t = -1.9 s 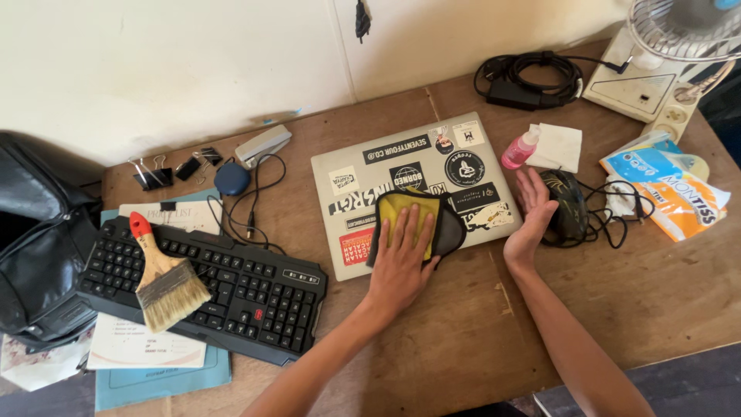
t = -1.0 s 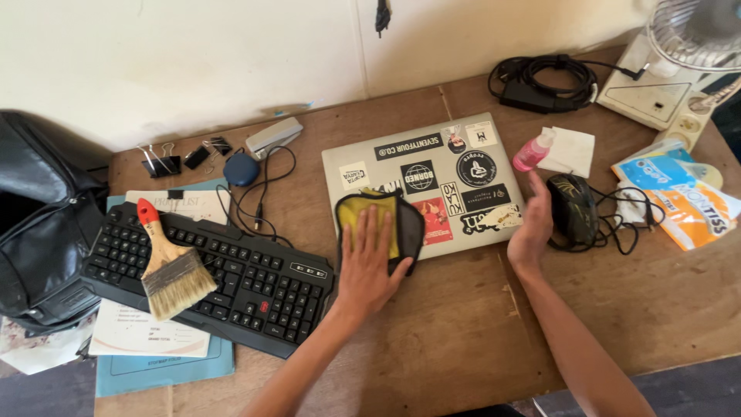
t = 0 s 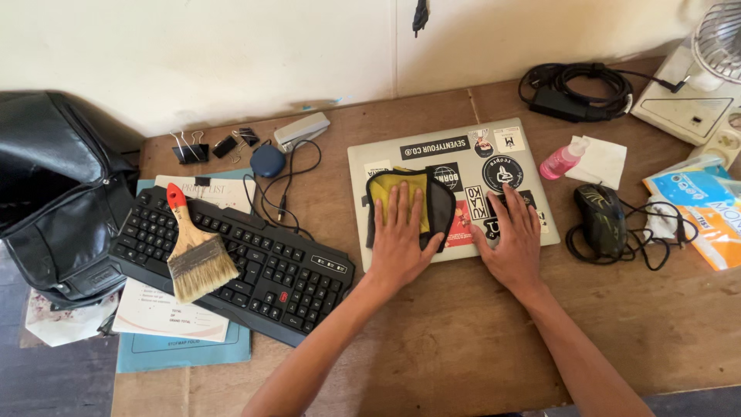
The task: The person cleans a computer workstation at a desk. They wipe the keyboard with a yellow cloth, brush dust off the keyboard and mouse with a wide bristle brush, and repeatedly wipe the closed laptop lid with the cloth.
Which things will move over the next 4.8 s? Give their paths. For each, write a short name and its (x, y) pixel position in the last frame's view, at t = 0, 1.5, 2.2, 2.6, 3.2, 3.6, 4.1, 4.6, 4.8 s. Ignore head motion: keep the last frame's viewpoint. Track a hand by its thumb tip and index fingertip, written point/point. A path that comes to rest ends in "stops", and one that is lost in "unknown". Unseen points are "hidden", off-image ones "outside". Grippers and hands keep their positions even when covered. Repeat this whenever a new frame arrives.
yellow and gray cleaning cloth: (408, 206) (390, 150) (478, 137) (372, 155) (384, 221) (373, 155) (423, 242) (377, 159) (384, 175)
left hand: (440, 234)/(414, 188) (424, 162)/(400, 128) (503, 160)/(488, 121) (406, 168)/(379, 137) (421, 245)/(388, 206) (409, 163)/(376, 135) (459, 275)/(431, 227) (414, 172)/(378, 139) (423, 194)/(391, 156)
right hand: (471, 227)/(492, 193) (483, 219)/(503, 190) stops

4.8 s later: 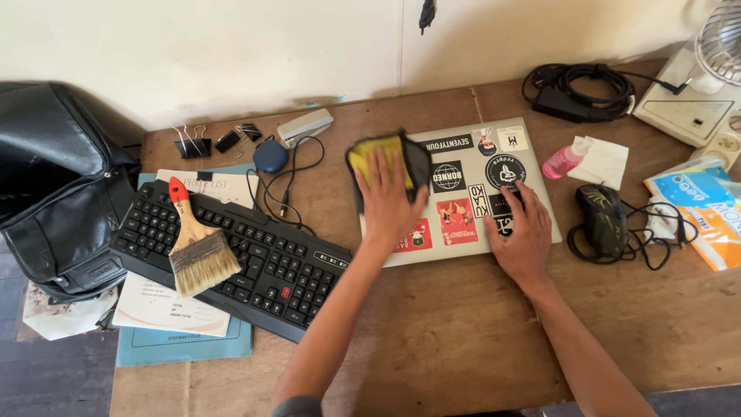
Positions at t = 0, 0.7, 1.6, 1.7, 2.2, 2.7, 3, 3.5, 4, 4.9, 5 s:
yellow and gray cleaning cloth: (387, 169) (425, 211) (489, 210) (511, 202) (504, 132) (510, 135) (511, 136) (420, 142) (390, 148) (393, 209) (388, 211)
left hand: (426, 189)/(394, 150) (457, 237)/(434, 192) (511, 248)/(503, 198) (528, 240)/(527, 192) (530, 152)/(517, 113) (538, 159)/(527, 122) (537, 159)/(526, 121) (449, 160)/(425, 126) (424, 160)/(399, 127) (431, 235)/(400, 193) (427, 231)/(393, 192)
right hand: (488, 218)/(506, 189) (575, 203)/(552, 183) (594, 212)/(554, 184) (593, 212)/(555, 183) (585, 205)/(559, 179) (585, 206)/(559, 178) (584, 206)/(560, 178) (561, 201)/(548, 179) (527, 203)/(537, 184) (530, 209)/(536, 186) (519, 214)/(527, 189)

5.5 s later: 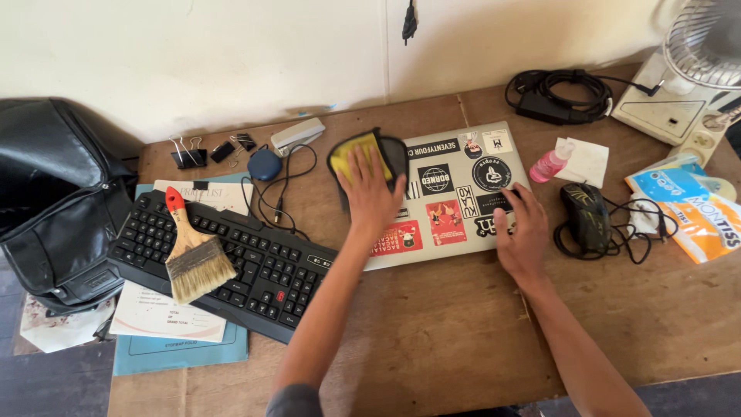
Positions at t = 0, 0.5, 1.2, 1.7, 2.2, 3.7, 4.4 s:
yellow and gray cleaning cloth: (366, 166) (416, 224) (457, 154) (380, 191) (366, 203) (366, 178) (388, 216)
left hand: (404, 176)/(368, 145) (451, 250)/(425, 205) (486, 178)/(465, 138) (415, 212)/(385, 175) (406, 217)/(368, 185) (404, 194)/(370, 161) (421, 242)/(393, 199)
right hand: (498, 210)/(506, 189) (561, 204)/(531, 186) (541, 200)/(529, 181) (495, 213)/(494, 189) (504, 211)/(506, 191) (530, 203)/(521, 188) (556, 206)/(526, 186)

